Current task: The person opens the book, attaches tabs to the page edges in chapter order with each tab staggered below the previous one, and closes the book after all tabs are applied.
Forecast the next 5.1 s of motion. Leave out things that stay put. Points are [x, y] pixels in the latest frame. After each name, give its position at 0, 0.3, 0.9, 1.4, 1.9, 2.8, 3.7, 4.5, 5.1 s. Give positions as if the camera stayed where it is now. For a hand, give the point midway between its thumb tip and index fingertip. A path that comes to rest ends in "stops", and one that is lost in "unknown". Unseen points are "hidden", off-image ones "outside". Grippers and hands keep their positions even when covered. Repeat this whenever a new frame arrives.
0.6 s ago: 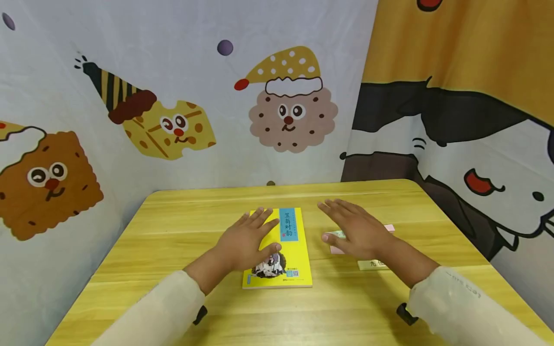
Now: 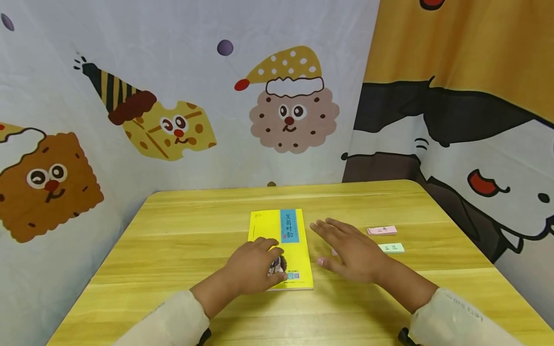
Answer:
yellow paperback book: [278, 248] [278, 248] [278, 248] [278, 248] [278, 248] [278, 246] [258, 247] stops
left hand: [286, 266] [287, 279] [288, 278] [288, 278] [288, 273] [289, 253] [260, 279] [273, 287] [269, 287]
right hand: [316, 242] [314, 253] [312, 266] [316, 269] [314, 277] [307, 283] [311, 286] [316, 288] [318, 284]

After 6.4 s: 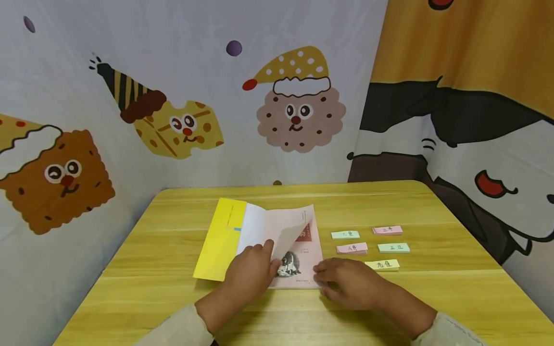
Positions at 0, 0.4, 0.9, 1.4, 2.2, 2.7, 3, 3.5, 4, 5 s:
left hand: [275, 257] [268, 238] [275, 275] [271, 274] [277, 281] [278, 279] [278, 280] [277, 276] [273, 254] [260, 241]
right hand: [319, 286] [321, 286] [320, 287] [320, 286] [319, 286] [319, 281] [319, 273] [312, 258] [313, 273] [315, 281]

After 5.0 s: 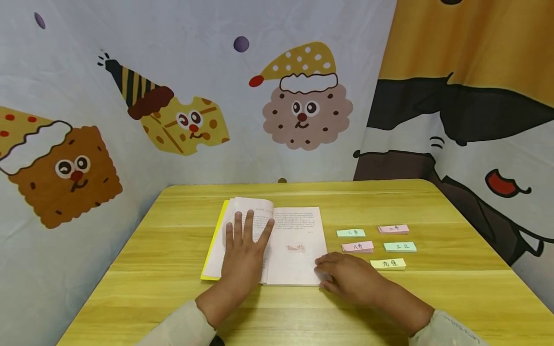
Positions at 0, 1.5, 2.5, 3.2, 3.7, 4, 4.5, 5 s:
left hand: [265, 238] [283, 278] [283, 276] [282, 271] [280, 263] [280, 255] [272, 235] [265, 236]
right hand: [320, 280] [320, 279] [321, 274] [325, 267] [320, 279] stops

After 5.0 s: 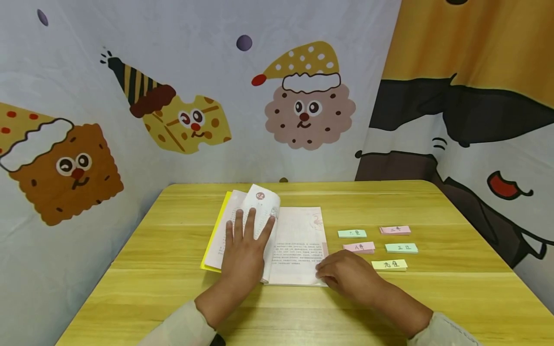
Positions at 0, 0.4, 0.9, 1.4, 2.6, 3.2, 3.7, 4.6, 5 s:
left hand: [267, 236] [276, 258] [274, 266] [281, 271] [282, 271] [279, 256] [266, 236] [260, 240] [271, 261]

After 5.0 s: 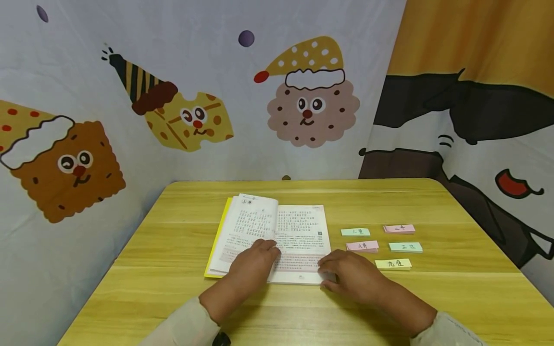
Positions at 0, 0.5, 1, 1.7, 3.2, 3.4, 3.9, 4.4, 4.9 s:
left hand: [274, 260] [271, 264] [282, 271] [280, 271] [272, 236] [280, 253] [280, 266] [277, 264] [284, 266]
right hand: [323, 281] [323, 282] [324, 275] [320, 262] [324, 276] stops

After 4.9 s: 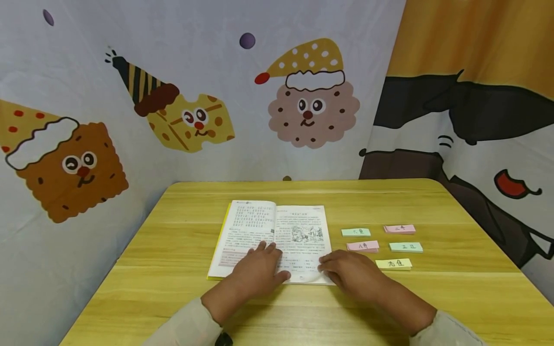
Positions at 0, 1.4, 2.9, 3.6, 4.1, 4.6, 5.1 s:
left hand: [284, 266] [279, 235] [273, 267] [277, 272] stops
right hand: [326, 274] [321, 275] [324, 277] [324, 272] [340, 250] [357, 236] [369, 230]

